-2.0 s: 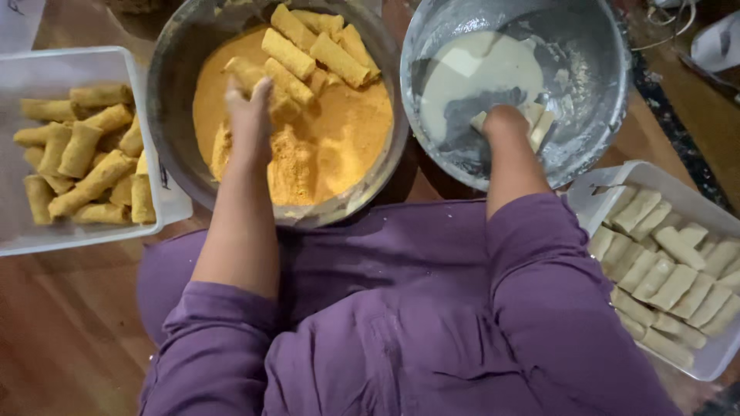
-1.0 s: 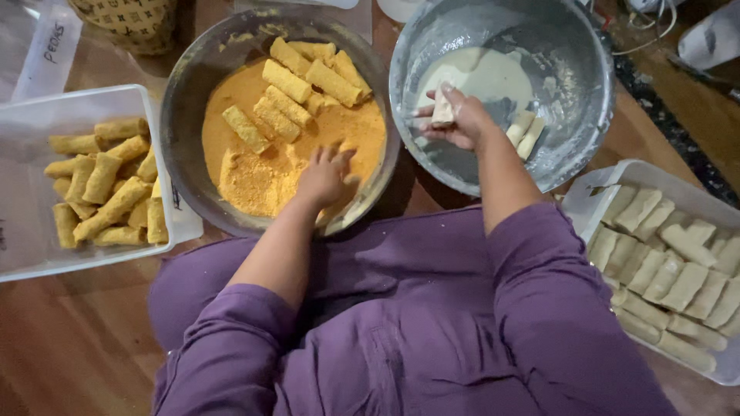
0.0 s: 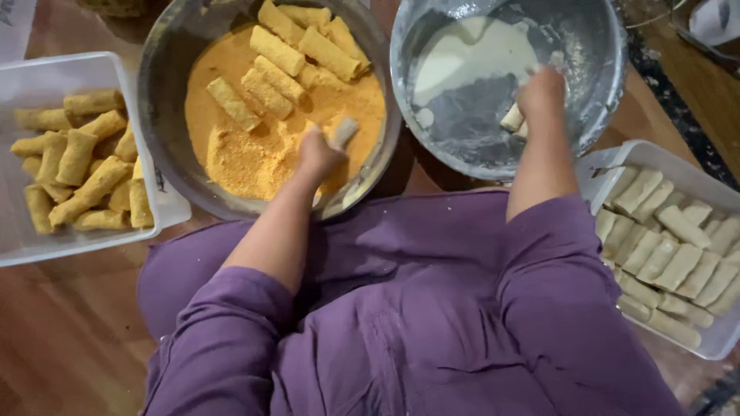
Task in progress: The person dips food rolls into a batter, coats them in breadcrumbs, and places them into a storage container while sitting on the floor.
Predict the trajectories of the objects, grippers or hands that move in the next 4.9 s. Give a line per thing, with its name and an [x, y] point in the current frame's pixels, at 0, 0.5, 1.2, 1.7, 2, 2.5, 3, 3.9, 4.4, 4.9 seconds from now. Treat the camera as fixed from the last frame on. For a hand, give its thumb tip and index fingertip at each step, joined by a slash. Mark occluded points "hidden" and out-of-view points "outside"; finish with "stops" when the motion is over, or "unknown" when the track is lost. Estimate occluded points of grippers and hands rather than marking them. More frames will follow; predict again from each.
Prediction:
food roll: [342, 134] [350, 148] [228, 89] [246, 154] stops
food roll: [512, 117] [451, 113] [421, 107] [482, 56] [367, 136] [344, 142] [351, 141] [222, 68] stops
food roll: [524, 127] [466, 115] [490, 106] [490, 106] [490, 106] [483, 110] [416, 99] [357, 141] [334, 125] [342, 143]
left hand: [352, 144]/[332, 138] [349, 117]/[344, 126] [256, 92]/[240, 100] [356, 163]/[341, 148] [309, 181]/[325, 168] [341, 128]/[330, 130] [359, 165]/[336, 140] [324, 154]/[321, 149] [348, 134]/[329, 125] [351, 135]/[337, 121]
right hand: [521, 86]/[525, 72] [468, 112]/[483, 95] [413, 111]/[416, 106] [454, 69]/[478, 50] [358, 152]/[354, 123] [485, 107]/[493, 101] [420, 106]/[420, 101] [364, 139]/[352, 117] [517, 55]/[506, 44] [492, 59]/[488, 54]

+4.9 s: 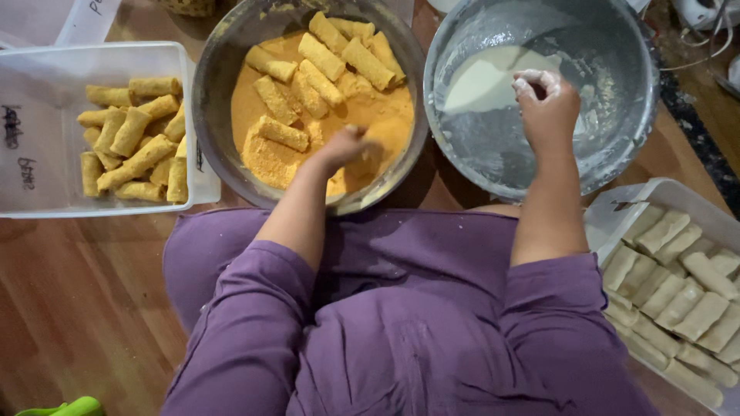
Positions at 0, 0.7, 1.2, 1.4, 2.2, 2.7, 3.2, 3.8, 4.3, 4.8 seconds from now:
food roll: [282, 134] [282, 134] [282, 134] [282, 134] [282, 134] [282, 134] [219, 168] [236, 159] [265, 190] [335, 180]
food roll: [368, 150] [273, 103] [276, 93] stops
left hand: [378, 143]/[367, 129] [278, 119]/[271, 115] [321, 144]/[260, 130] [332, 161]/[306, 154] [362, 210]/[361, 203] [345, 185]/[345, 170] [305, 122]/[256, 125] [270, 99]/[266, 108] [324, 148]/[313, 125] [367, 169]/[357, 157]
right hand: [519, 83]/[516, 79] [514, 106]/[514, 99] [502, 128]/[502, 122] [502, 129]/[504, 124] [503, 130]/[504, 125] [500, 123]/[501, 120] [490, 122]/[495, 117] [490, 122]/[493, 117] stops

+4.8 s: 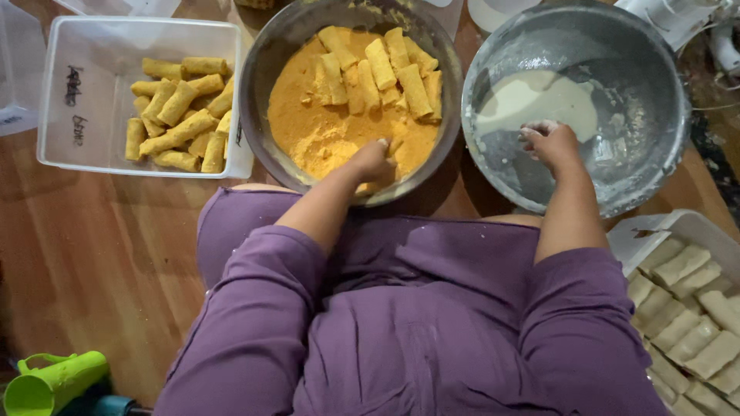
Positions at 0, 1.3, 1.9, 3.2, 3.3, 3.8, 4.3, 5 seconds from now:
breaded roll: [334, 79] [334, 79] [334, 79] [360, 126] [362, 128] [359, 128] [338, 113] [363, 122]
left hand: [399, 164]/[390, 151] [380, 184]/[367, 169] [210, 87]/[187, 86] [372, 134]/[353, 118] [365, 120]/[351, 114] [368, 113]/[351, 120] [390, 156]/[381, 127] [370, 121]/[350, 112]

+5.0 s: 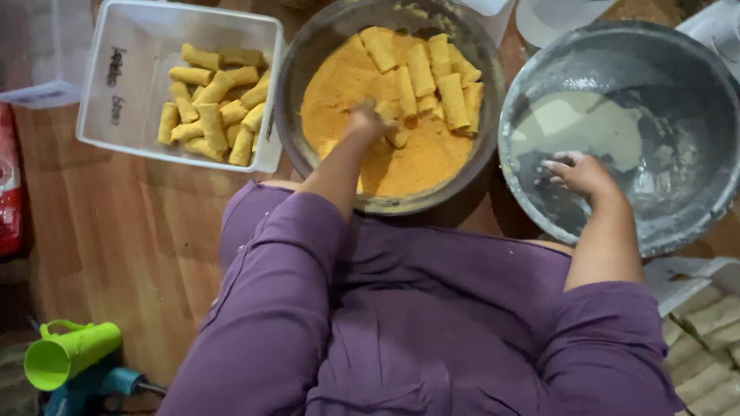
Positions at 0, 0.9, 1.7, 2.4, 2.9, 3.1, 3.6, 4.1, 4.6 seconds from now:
food roll: [378, 49] [378, 49] [378, 49] [378, 49] [378, 49] [378, 49] [389, 44] [405, 77] [242, 47]
breaded roll: [391, 127] [226, 73] [219, 71] hidden hidden hidden hidden hidden hidden
breaded roll: [390, 92] [390, 92] [395, 95] [325, 67] [214, 56] [239, 63] [239, 63] hidden hidden
breaded roll: [406, 91] [406, 91] [409, 90] [321, 39] [217, 47] [232, 60] hidden hidden hidden
left hand: [398, 127]/[379, 116] [217, 66]/[205, 82] [403, 75]/[401, 88] [309, 42]/[292, 33] [231, 25]/[194, 13] [360, 33]/[334, 30] [397, 53]/[383, 30] [402, 88]/[409, 82] [244, 40]/[225, 48]

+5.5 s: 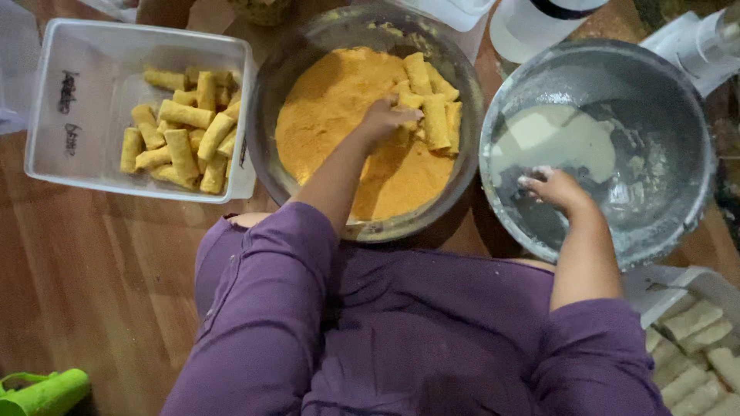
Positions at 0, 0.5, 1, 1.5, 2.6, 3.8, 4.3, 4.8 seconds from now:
breaded roll: [408, 102] [340, 90] [154, 104] hidden hidden hidden hidden hidden
breaded roll: [417, 74] [417, 74] [417, 74] [424, 66] [222, 66] hidden hidden hidden
breaded roll: [436, 121] [436, 121] [436, 121] [436, 121] [436, 121] [442, 118] [236, 91] [150, 106]
breaded roll: [453, 126] [453, 126] [453, 126] [453, 126] [453, 126] [446, 138] [219, 74] hidden
breaded roll: [442, 83] [442, 83] [442, 83] [442, 83] [233, 96] hidden hidden hidden
left hand: [412, 115]/[402, 103] [389, 83]/[391, 83] [168, 75]/[163, 113] [443, 52]/[417, 73] [210, 67]/[152, 67] [455, 137]/[443, 105] [186, 75]/[182, 94] [181, 65]/[177, 67]

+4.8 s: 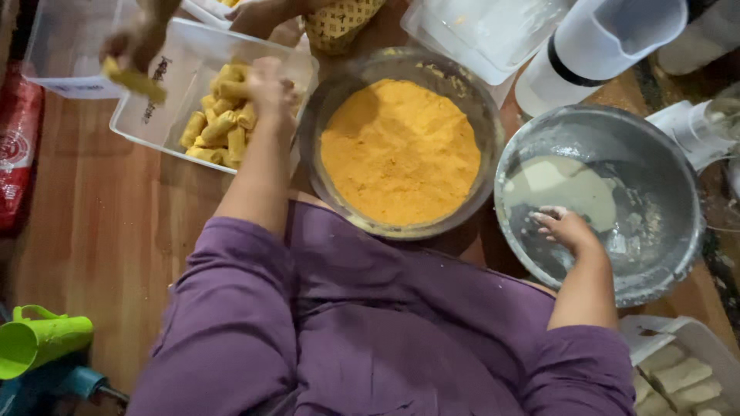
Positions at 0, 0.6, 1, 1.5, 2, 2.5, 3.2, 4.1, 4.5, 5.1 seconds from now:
breaded roll: [237, 89] [247, 109] [247, 109] [247, 109] [247, 109] hidden hidden hidden hidden hidden
metal bowl of breadcrumbs: [401, 142] [401, 142] [401, 142] [401, 142] [401, 142] [401, 142] [386, 144] stops
gray batter bowl: [598, 205] [598, 205] [598, 205] [598, 205] [598, 205] [598, 205] [580, 198] [588, 201] [589, 205] [582, 206]
plastic pitcher with black band: [590, 52] [590, 52] [590, 52] [590, 52] [590, 52] [590, 52] [590, 52] [590, 52] [590, 52] [601, 70]
left hand: [275, 60]/[270, 62] [400, 288]/[395, 280] [399, 244]/[392, 245] [406, 245]/[401, 243] [379, 299]/[382, 279] [323, 293]/[331, 277] [368, 248]/[365, 230] [387, 198]/[372, 197] [547, 67]/[538, 49] [590, 41]/[582, 37]
right hand: [535, 215]/[538, 212] [527, 193]/[532, 184] [536, 202]/[544, 193] [538, 217]/[546, 208] [538, 222]/[543, 214] [588, 240]/[592, 229] [505, 240]/[515, 255] [486, 191]/[500, 183] [491, 197]/[508, 183] [484, 191]/[509, 170]

